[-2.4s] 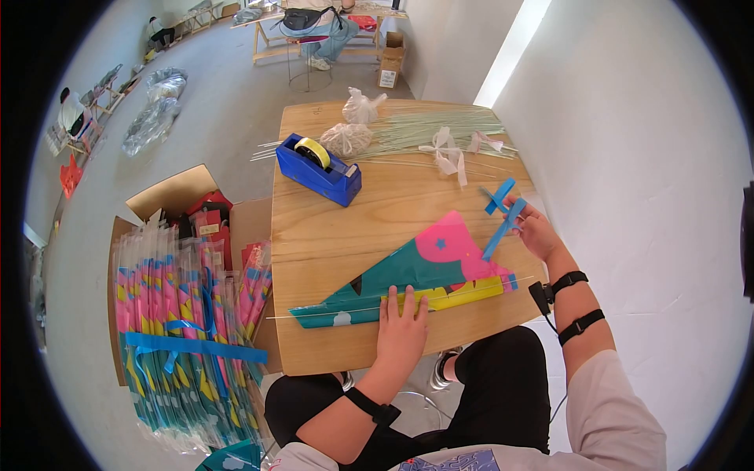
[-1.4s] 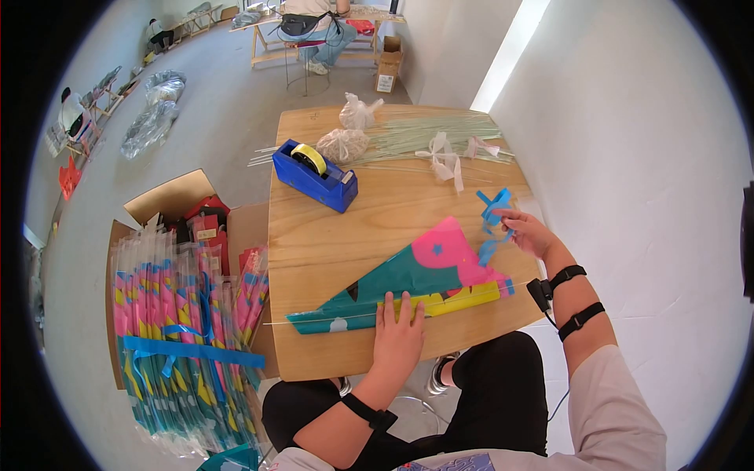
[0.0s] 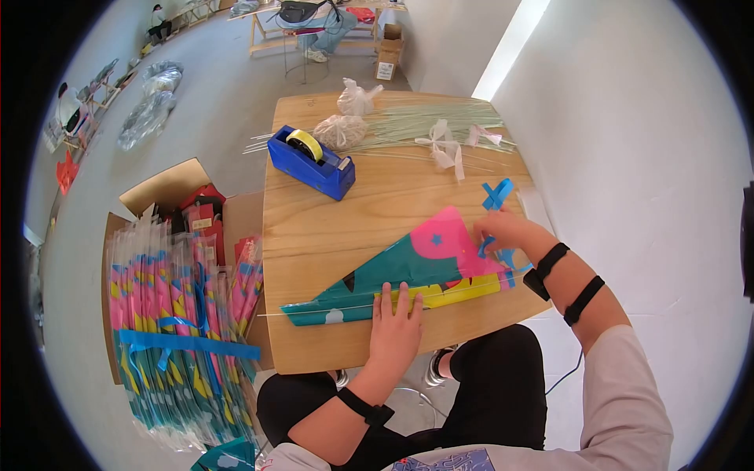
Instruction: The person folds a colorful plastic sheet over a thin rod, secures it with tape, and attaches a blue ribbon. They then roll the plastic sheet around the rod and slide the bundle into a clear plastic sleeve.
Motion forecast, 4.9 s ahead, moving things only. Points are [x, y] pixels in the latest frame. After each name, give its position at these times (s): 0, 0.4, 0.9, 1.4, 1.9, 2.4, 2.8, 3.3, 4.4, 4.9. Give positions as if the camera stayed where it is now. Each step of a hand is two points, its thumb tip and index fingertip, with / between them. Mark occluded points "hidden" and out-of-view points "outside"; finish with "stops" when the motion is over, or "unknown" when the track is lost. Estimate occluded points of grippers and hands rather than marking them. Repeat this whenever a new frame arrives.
blue ribbon: [497, 214] [498, 211] [504, 198] [496, 212] [497, 210] [494, 209] [493, 207] [504, 213] stops
right hand: [489, 254]/[481, 242] [502, 234]/[494, 231] [545, 152]/[552, 134] [506, 234]/[506, 240] [478, 239]/[487, 231] [476, 235]/[485, 229] [483, 224]/[492, 218] [499, 231]/[512, 227] [499, 225]/[509, 231] [496, 227]/[504, 232]

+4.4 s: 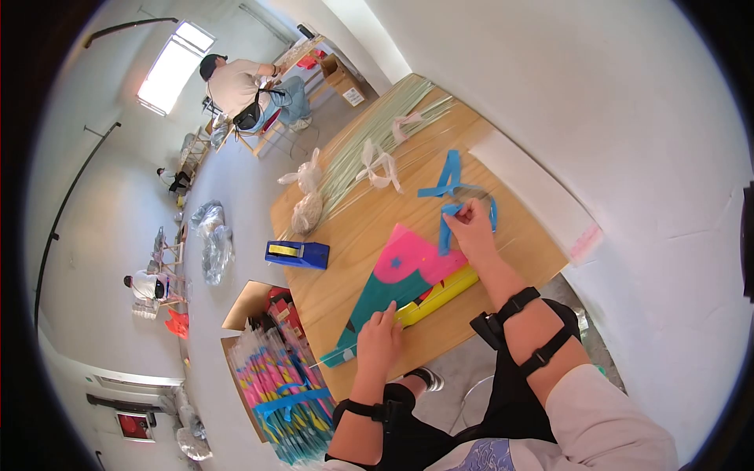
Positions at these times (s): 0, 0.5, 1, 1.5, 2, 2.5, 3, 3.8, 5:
blue ribbon: [456, 197] [456, 195] [455, 194] [457, 194] [460, 197] [461, 197] [461, 197] [446, 217] [436, 206]
left hand: [400, 327]/[394, 305] [392, 289]/[390, 281] [440, 245]/[437, 239] [444, 250]/[442, 248] [447, 248]/[446, 243] [444, 250]/[441, 244] [443, 231]/[445, 225] [416, 219]/[415, 217] [418, 188]/[417, 186]
right hand: [445, 214]/[460, 213] [445, 217]/[459, 215] [443, 216]/[457, 212] [450, 220]/[461, 214] [450, 240]/[456, 233] [445, 238]/[450, 234] [446, 242]/[450, 240] stops

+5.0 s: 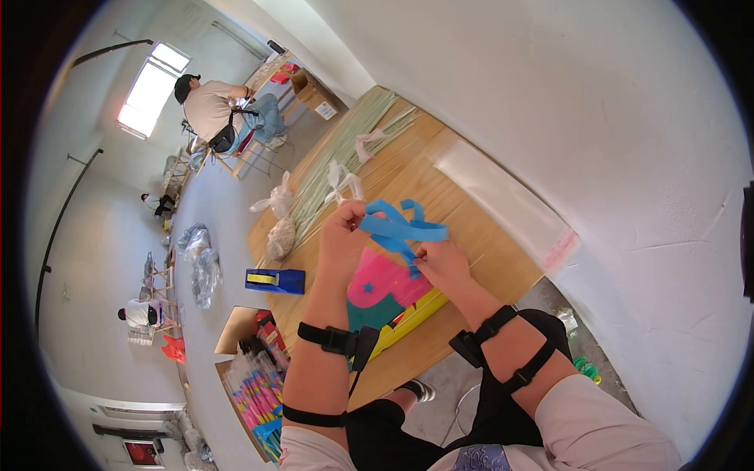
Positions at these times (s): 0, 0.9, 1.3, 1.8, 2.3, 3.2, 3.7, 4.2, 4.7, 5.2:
blue ribbon: [401, 228] [396, 231] [388, 226] [392, 223] [394, 222] [401, 219] [398, 224] [386, 214] [358, 198] [298, 234]
left hand: [376, 216]/[375, 213] [375, 212]/[372, 204] [364, 198]/[363, 191] [370, 197]/[370, 193] [366, 195]/[369, 190] [367, 186]/[369, 180] [373, 197]/[371, 184] [354, 186]/[354, 174] [317, 166]/[318, 156] [238, 216]/[239, 212]

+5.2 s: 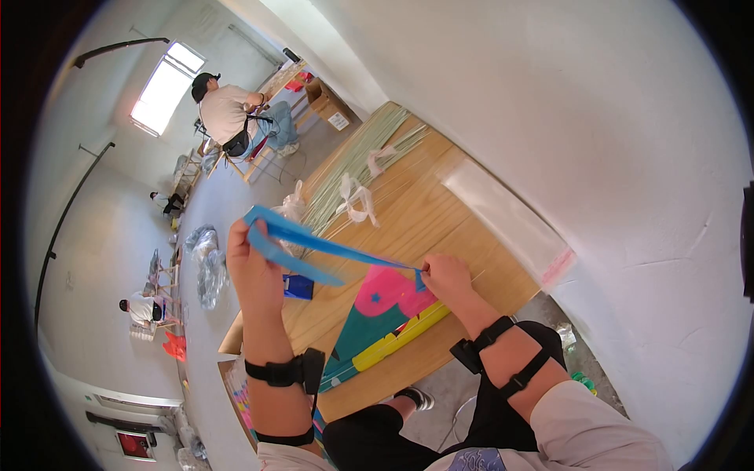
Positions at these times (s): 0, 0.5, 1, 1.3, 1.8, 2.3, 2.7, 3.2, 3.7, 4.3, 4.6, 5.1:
blue ribbon: [312, 243] [325, 321] [331, 348] [338, 348] [340, 345] [344, 347] [347, 344] [348, 347] [343, 350] [343, 351] [341, 344] [346, 339]
left hand: [260, 223]/[260, 220] [246, 345]/[247, 341] [271, 370]/[276, 363] [279, 365]/[281, 356] [286, 371]/[286, 365] [293, 372]/[288, 365] [294, 374]/[288, 367] [292, 378]/[287, 373] [287, 381]/[281, 374] [282, 383]/[275, 375] [278, 375]/[272, 367] [286, 365]/[281, 359]
right hand: [423, 273]/[426, 271] [404, 295]/[407, 268] [388, 296]/[386, 288] [388, 299]/[389, 294] [392, 304]/[393, 297] [394, 302]/[392, 294] [393, 299]/[387, 287] [396, 307]/[388, 294] [395, 304]/[394, 293] stops

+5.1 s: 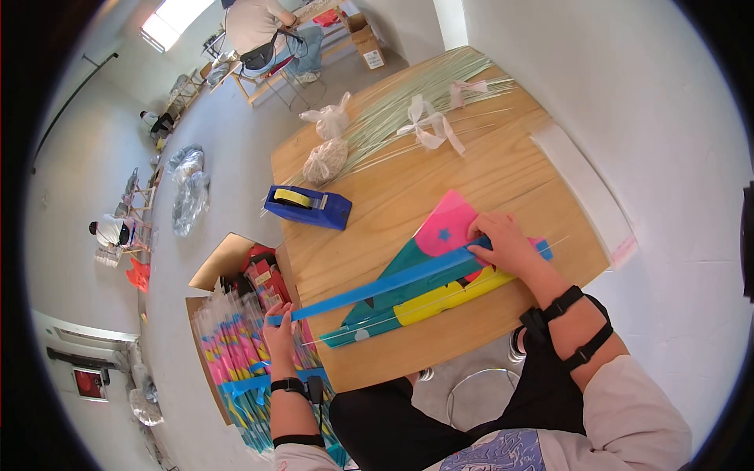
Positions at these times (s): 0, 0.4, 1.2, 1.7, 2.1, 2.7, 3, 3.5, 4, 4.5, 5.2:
blue ribbon: [377, 287] [392, 282] [400, 272] [400, 272] [400, 272] [400, 272] [400, 272] [400, 272] [400, 272] [400, 272] [387, 283]
left hand: [286, 312]/[279, 303] [409, 320]/[399, 290] [403, 314]/[386, 290] [404, 313]/[386, 291] [407, 315]/[389, 290] stops
right hand: [472, 251]/[475, 237] [472, 251]/[473, 238] [500, 213]/[502, 208] [488, 310]/[486, 270] [488, 300]/[486, 264] [514, 243]/[526, 224] [513, 242]/[520, 233] [511, 237]/[521, 237] [459, 278]/[450, 258] [414, 304]/[398, 277] [348, 316]/[344, 295]

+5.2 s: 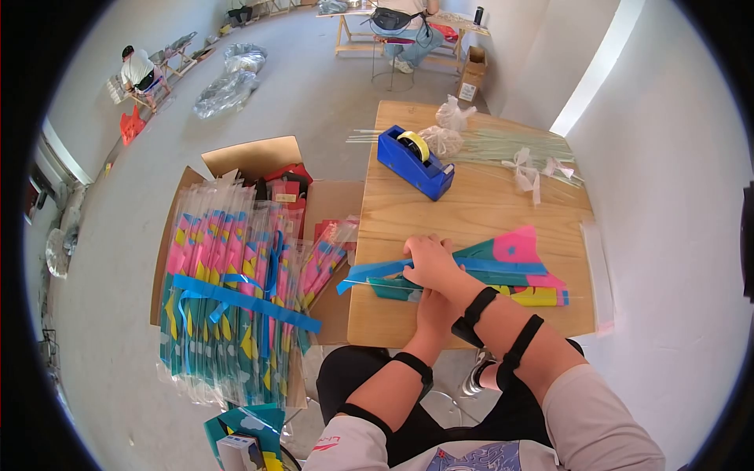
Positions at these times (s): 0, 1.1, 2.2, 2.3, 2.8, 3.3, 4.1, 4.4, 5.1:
blue ribbon: [430, 266] [463, 245] [473, 266] [470, 267] [467, 266] [467, 264] [469, 263] stops
right hand: [404, 273]/[409, 254] [483, 244]/[483, 235] [529, 267]/[532, 259] stops

